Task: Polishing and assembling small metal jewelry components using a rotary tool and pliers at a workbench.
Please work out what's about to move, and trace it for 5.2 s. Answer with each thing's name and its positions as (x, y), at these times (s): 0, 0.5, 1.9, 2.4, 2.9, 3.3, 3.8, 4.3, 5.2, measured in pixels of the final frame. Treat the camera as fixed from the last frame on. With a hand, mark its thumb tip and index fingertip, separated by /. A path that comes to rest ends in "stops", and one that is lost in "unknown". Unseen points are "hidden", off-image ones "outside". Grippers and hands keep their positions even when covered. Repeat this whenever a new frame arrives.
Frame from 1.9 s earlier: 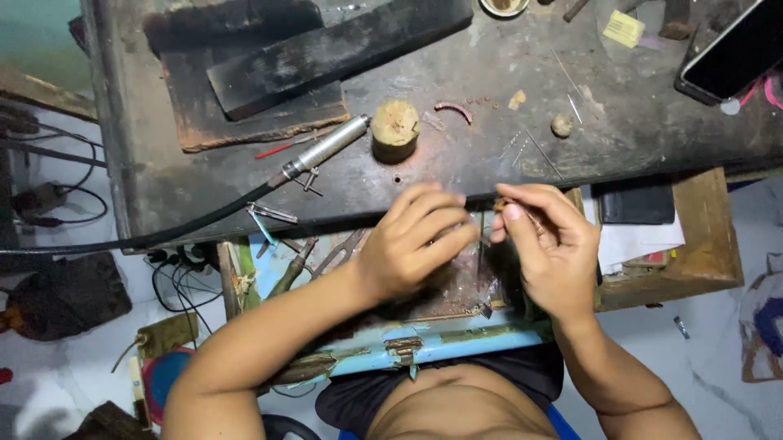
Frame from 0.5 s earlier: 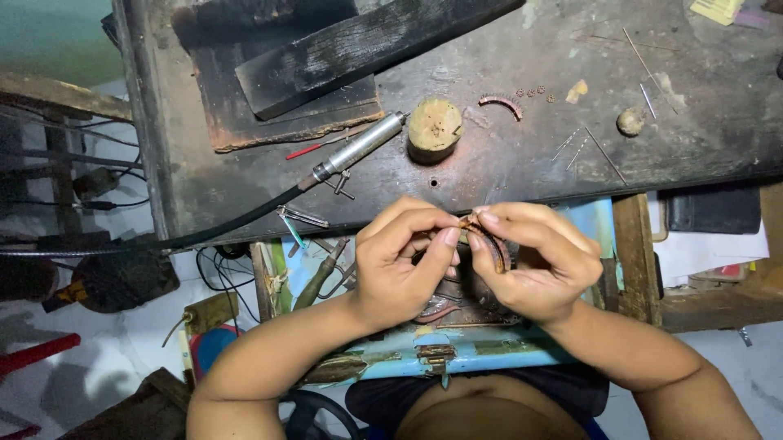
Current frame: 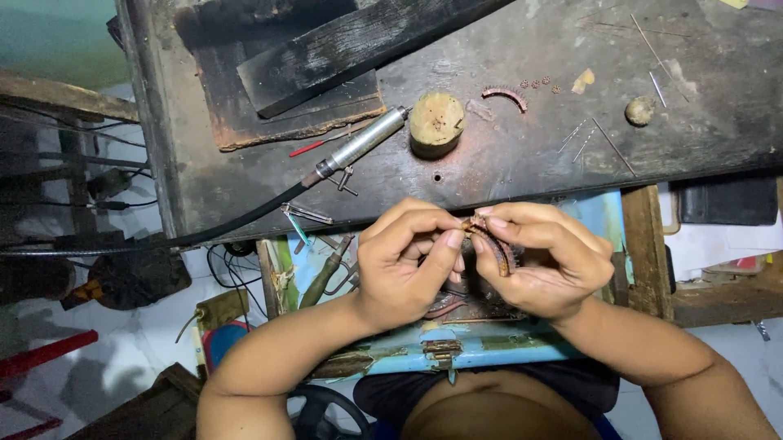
curved copper bracelet segment: (493, 243) (484, 224) (499, 277) (500, 275) (486, 239) (481, 209) (480, 214) (485, 235) (481, 227)
left hand: (454, 228)/(460, 222) (450, 220)/(456, 217) (464, 258)/(463, 255) (463, 254)/(462, 251) (453, 230)/(457, 225) (447, 208)/(451, 206) (447, 210)/(452, 206) (451, 228)/(455, 218) (452, 222)/(454, 216)
right hand: (472, 232)/(491, 232) (466, 221)/(486, 214) (475, 262)/(495, 261) (473, 259)/(495, 257) (464, 232)/(485, 227) (465, 211)/(481, 198) (462, 214)/(479, 203) (459, 230)/(482, 225) (464, 225)/(480, 217)

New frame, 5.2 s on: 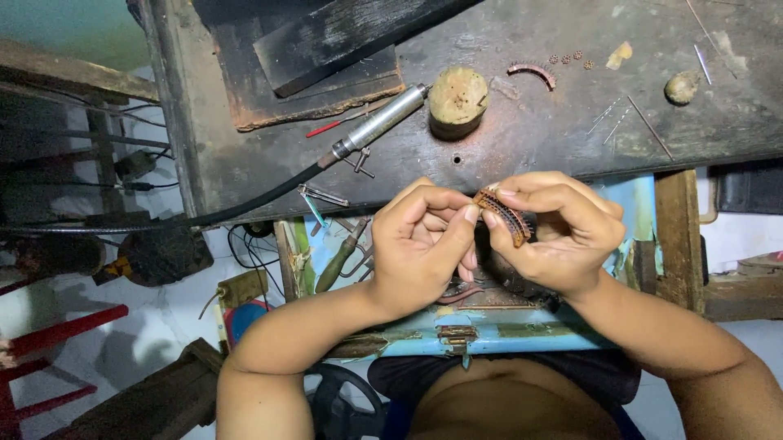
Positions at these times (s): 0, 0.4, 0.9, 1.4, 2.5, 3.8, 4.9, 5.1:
curved copper bracelet segment: (505, 214) (528, 192) (530, 142) (519, 140) (521, 180) (508, 175) stops
silver rotary tool handpiece: (383, 121) (383, 121) (385, 122) (359, 158) (338, 129) (348, 123) stops
left hand: (474, 209)/(477, 202) (453, 183)/(460, 176) (398, 151)/(361, 121) (340, 169)/(330, 150) (349, 151)/(338, 130) (374, 195)/(367, 181) (220, 205)/(206, 200) (214, 202)/(198, 199)
right hand: (486, 212)/(504, 203) (503, 183)/(528, 172) (535, 147)/(543, 139) (521, 149)/(530, 141) (527, 180)/(532, 172) (667, 154)/(678, 144) (543, 291)/(532, 272) (542, 291)/(534, 274)

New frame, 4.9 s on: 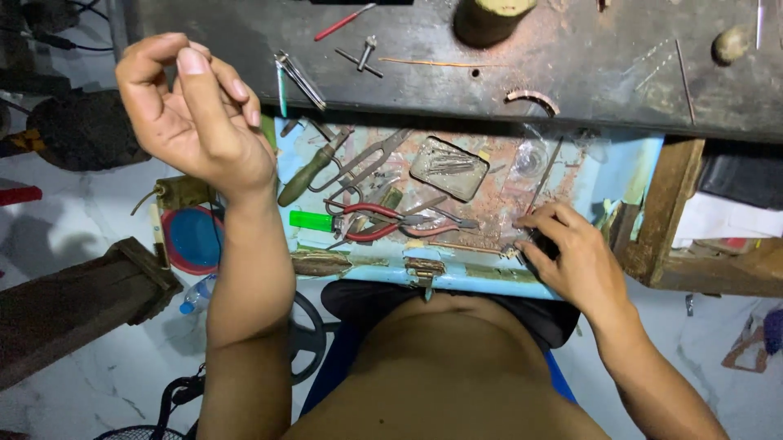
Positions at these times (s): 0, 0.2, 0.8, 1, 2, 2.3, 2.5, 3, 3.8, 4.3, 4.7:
curved copper bracelet segment: (533, 97) (533, 97) (533, 97) (533, 97) (533, 97) (533, 97) (533, 97) (533, 97) (516, 104) stops
left hand: (189, 59)/(172, 44) (181, 55)/(160, 40) (353, 73)/(351, 55) (383, 78)/(390, 62) (455, 36)/(457, 47) (457, 37)/outside (447, 95)/(462, 47) (469, 170)/(471, 125) (426, 111)/(427, 105) stops
right hand: (524, 246)/(519, 226) (524, 246)/(520, 229) (533, 227)/(529, 219) (537, 222)/(533, 218) (532, 220)/(530, 217) (522, 222)/(522, 209) (527, 203)/(528, 196) (515, 170)/(510, 170) (519, 108)/(517, 106) stops

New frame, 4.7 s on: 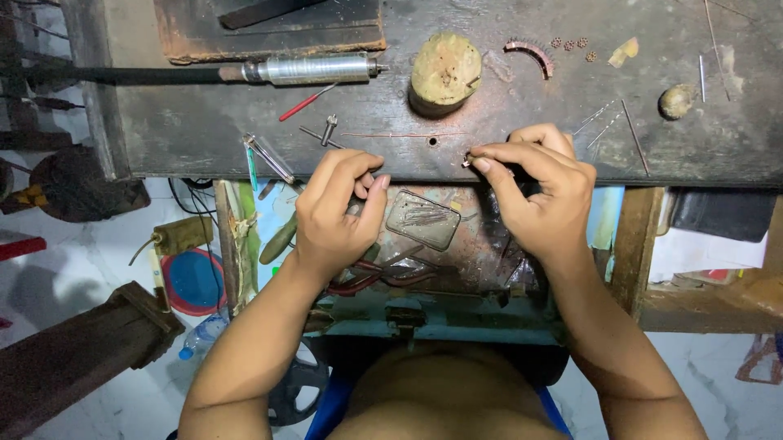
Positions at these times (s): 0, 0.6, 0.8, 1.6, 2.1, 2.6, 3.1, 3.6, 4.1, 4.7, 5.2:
curved copper bracelet segment: (471, 159) (473, 162) (469, 162) (473, 161) (473, 163) (473, 162) (474, 161) (474, 160) (486, 158) (482, 175) (485, 187)
red-handled pliers: (373, 275) (373, 275) (373, 275) (364, 264) (413, 196) (468, 180) (437, 169) (429, 145) (440, 144) (445, 151) (450, 156)
left hand: (383, 169)/(384, 162) (316, 189)/(304, 172) (302, 233)/(304, 220) (368, 274)/(371, 256) (411, 232)/(413, 162) (454, 218)/(464, 162) (441, 201)/(437, 147) (439, 171)/(454, 167) (443, 168)/(460, 166) (448, 181)/(461, 177) (454, 188)/(465, 182)
right hand: (481, 156)/(477, 155) (479, 157)/(475, 155) (475, 157)/(471, 156) (481, 165)/(474, 154) (478, 166)/(474, 157) (482, 172)/(478, 163) (478, 168)/(475, 159) (487, 155)/(485, 156) (507, 155)/(504, 158) (500, 158)/(495, 161) (503, 157)/(496, 154)

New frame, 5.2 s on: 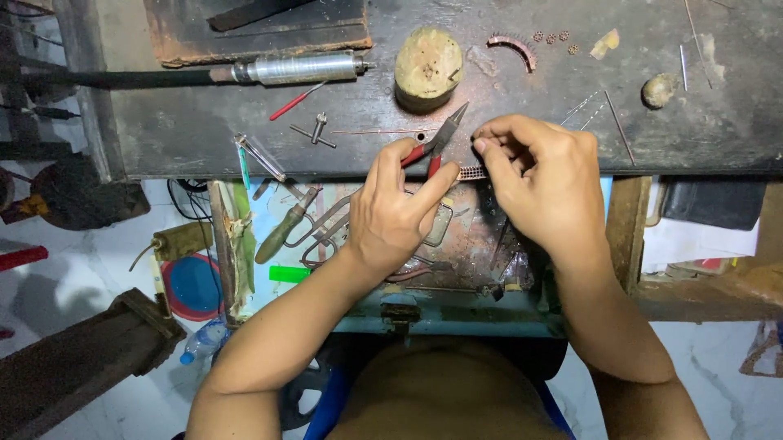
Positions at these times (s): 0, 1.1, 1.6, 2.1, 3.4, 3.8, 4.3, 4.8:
curved copper bracelet segment: (473, 174) (472, 164) (469, 160) (469, 160) (491, 154) (487, 156) (492, 146) (481, 99)
silver rotary tool handpiece: (302, 68) (302, 68) (302, 68) (302, 68) (302, 68) (302, 68) (305, 49) (182, 134)
red-handled pliers: (438, 143) (439, 140) (441, 140) (443, 138) (449, 179) (429, 227) (410, 273) (410, 273)
left hand: (442, 175)/(454, 169) (451, 159)/(454, 164) (447, 153)/(454, 164) (448, 156)/(454, 163) (445, 208)/(454, 147) (420, 278)/(421, 244) (294, 66)/(288, 33) (166, 144)/(169, 118)
right hand: (491, 143)/(483, 141) (484, 157)/(478, 161) (479, 153)/(476, 156) (479, 154)/(473, 156) (477, 168)/(478, 157) (549, 127)/(550, 117) (481, 175)/(483, 150) (479, 122)/(484, 88)

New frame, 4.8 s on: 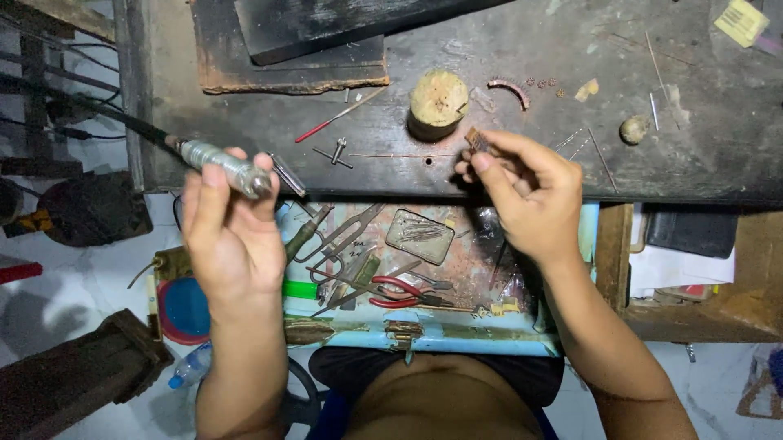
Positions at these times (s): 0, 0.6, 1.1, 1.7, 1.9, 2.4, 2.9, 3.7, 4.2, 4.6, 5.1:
curved copper bracelet segment: (478, 143) (474, 113) (466, 113) (462, 113) (462, 113) (462, 115) (460, 116) (671, 132) (542, 191) (542, 189) (646, 130)
silver rotary tool handpiece: (226, 169) (381, 143) (396, 172) (396, 168) (396, 168) (397, 168) (390, 172) (396, 199) (411, 223) (410, 217) (382, 172)
small round wax lump: (634, 130) (634, 130) (634, 130) (634, 130) (634, 130) (634, 130) (634, 130) (646, 137) (500, 197) (502, 195) (630, 125)
left hand: (212, 177)/(213, 156) (417, 144)/(401, 103) (429, 160)/(412, 132) (428, 155)/(409, 128) (427, 154)/(411, 130) (429, 153)/(412, 133) (425, 159)/(405, 139) (434, 205)/(423, 173) (444, 238)/(440, 204) (445, 229)/(438, 196) (418, 168)/(404, 130)
right hand: (477, 162)/(480, 134) (472, 132)/(481, 110) (463, 128)/(472, 115) (460, 129)/(472, 122) (461, 130)/(472, 121) (460, 131)/(473, 122) (458, 133)/(470, 124) (639, 142)/(674, 103) (499, 223)/(546, 166) (505, 209)/(551, 158) (612, 137)/(643, 106)

